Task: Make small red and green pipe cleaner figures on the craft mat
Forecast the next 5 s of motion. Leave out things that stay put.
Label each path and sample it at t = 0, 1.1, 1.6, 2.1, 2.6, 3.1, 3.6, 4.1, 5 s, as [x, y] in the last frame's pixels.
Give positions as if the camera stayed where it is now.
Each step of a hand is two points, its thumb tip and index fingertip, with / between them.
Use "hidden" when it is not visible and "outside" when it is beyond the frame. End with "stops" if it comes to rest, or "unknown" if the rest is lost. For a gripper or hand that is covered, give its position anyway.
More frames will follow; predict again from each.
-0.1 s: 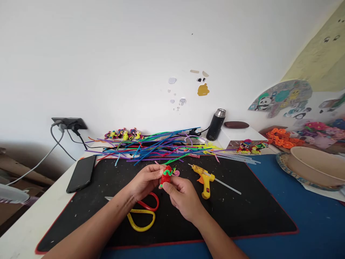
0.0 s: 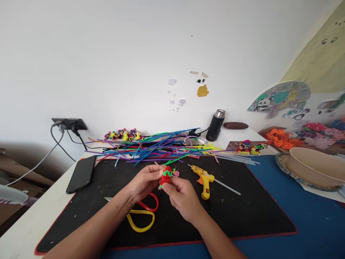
left hand: [165, 173]/[168, 174] [164, 171]/[169, 172] [163, 167]/[174, 165] [172, 171]/[177, 171] [171, 171]/[177, 172] [168, 165]/[175, 165] [164, 164]/[172, 169] [164, 166]/[172, 170] [167, 168]/[171, 173]
right hand: [163, 182]/[162, 189] [168, 178]/[159, 185] [169, 175]/[164, 182] [165, 178]/[163, 184] [164, 179]/[163, 185] [166, 177]/[165, 183] [167, 176]/[165, 183] [168, 175]/[167, 185] [168, 176]/[167, 186]

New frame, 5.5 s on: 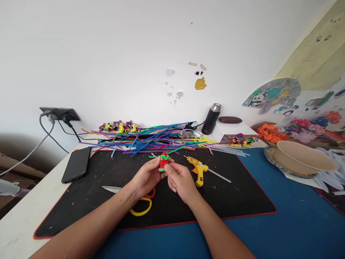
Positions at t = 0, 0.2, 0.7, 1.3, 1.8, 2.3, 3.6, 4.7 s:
left hand: [162, 157]/[168, 161] [162, 158]/[167, 162] [162, 160]/[166, 164] [160, 161]/[166, 162] [157, 158]/[162, 157] [159, 160]/[166, 161] stops
right hand: [165, 164]/[164, 174] [165, 165]/[164, 175] [164, 166]/[159, 175] [163, 167]/[158, 174] [165, 164]/[166, 179] [163, 167]/[155, 175] [165, 164]/[168, 182] [166, 166]/[161, 178]

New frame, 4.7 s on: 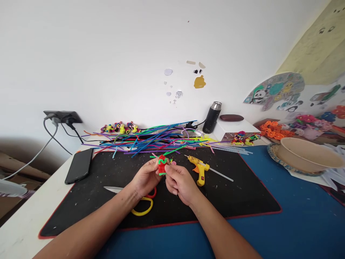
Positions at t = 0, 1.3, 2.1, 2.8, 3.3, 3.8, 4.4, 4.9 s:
red and green pipe cleaner figure: [163, 165] [163, 163] [164, 162] [166, 160] [168, 158] [163, 163] stops
red and yellow pipe cleaner figure: hidden hidden [131, 134] [131, 134] [164, 136] [156, 124] [153, 126] [157, 128]
left hand: [161, 163]/[166, 163] [161, 160]/[164, 162] [161, 154]/[166, 160] [162, 156]/[164, 158] [160, 151]/[168, 149] [148, 123]/[149, 121] [150, 133]/[145, 128] [153, 138]/[150, 131]
right hand: [166, 165]/[162, 178] [166, 163]/[168, 176] [168, 161]/[171, 176] [170, 159]/[172, 173] [172, 158]/[174, 171] [168, 161]/[162, 175] [168, 161]/[169, 176] [168, 161]/[169, 176]

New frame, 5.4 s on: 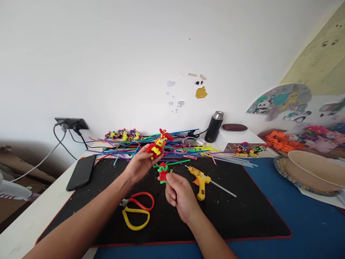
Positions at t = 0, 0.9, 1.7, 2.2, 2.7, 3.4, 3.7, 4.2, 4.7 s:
red and yellow pipe cleaner figure: [159, 145] [150, 145] [139, 138] [145, 130] [145, 132] [144, 136] stops
left hand: [153, 154]/[152, 146] [151, 156]/[146, 148] [148, 146]/[144, 140] [149, 139]/[144, 134] unknown
right hand: [167, 173]/[169, 187] [167, 172]/[162, 182] [166, 173]/[166, 185] [166, 173]/[165, 186] [165, 174]/[163, 186] [170, 170]/[176, 185] [171, 170]/[175, 185] stops

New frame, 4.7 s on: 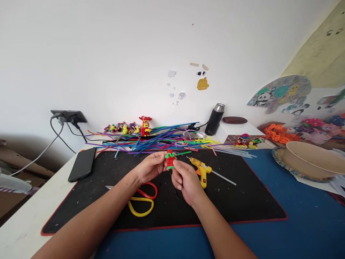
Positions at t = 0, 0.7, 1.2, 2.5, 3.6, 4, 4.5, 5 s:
left hand: [166, 155]/[173, 157] [168, 157]/[172, 159] [168, 157]/[171, 160] [167, 159]/[172, 162] [165, 160]/[169, 163] [165, 159]/[167, 164] [164, 155]/[169, 160] [165, 159]/[170, 159]

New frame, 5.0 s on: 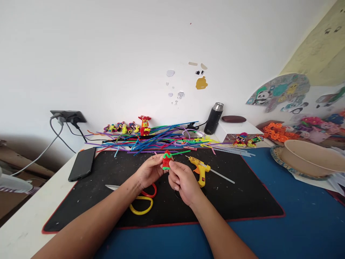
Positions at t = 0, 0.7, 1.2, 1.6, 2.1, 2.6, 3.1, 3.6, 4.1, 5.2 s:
red and green pipe cleaner figure: [167, 161] [166, 162] [166, 161] [128, 224] [128, 224] [124, 229] [156, 166] [173, 154] [165, 157] [164, 154]
left hand: [164, 158]/[169, 159] [163, 160]/[168, 160] [164, 159]/[167, 160] [168, 157]/[171, 159] [154, 141]/[156, 140] [147, 135]/[149, 135] [162, 147]/[166, 150] [172, 160]/[171, 164] [164, 159]/[162, 160] [162, 151]/[164, 153]
right hand: [170, 160]/[171, 174] [169, 162]/[172, 175] [169, 162]/[172, 175] [168, 162]/[165, 172] [137, 209]/[135, 206] [128, 234]/[123, 231] [159, 160]/[156, 164] [177, 149]/[177, 163] [173, 156]/[173, 163] [165, 158]/[164, 162]

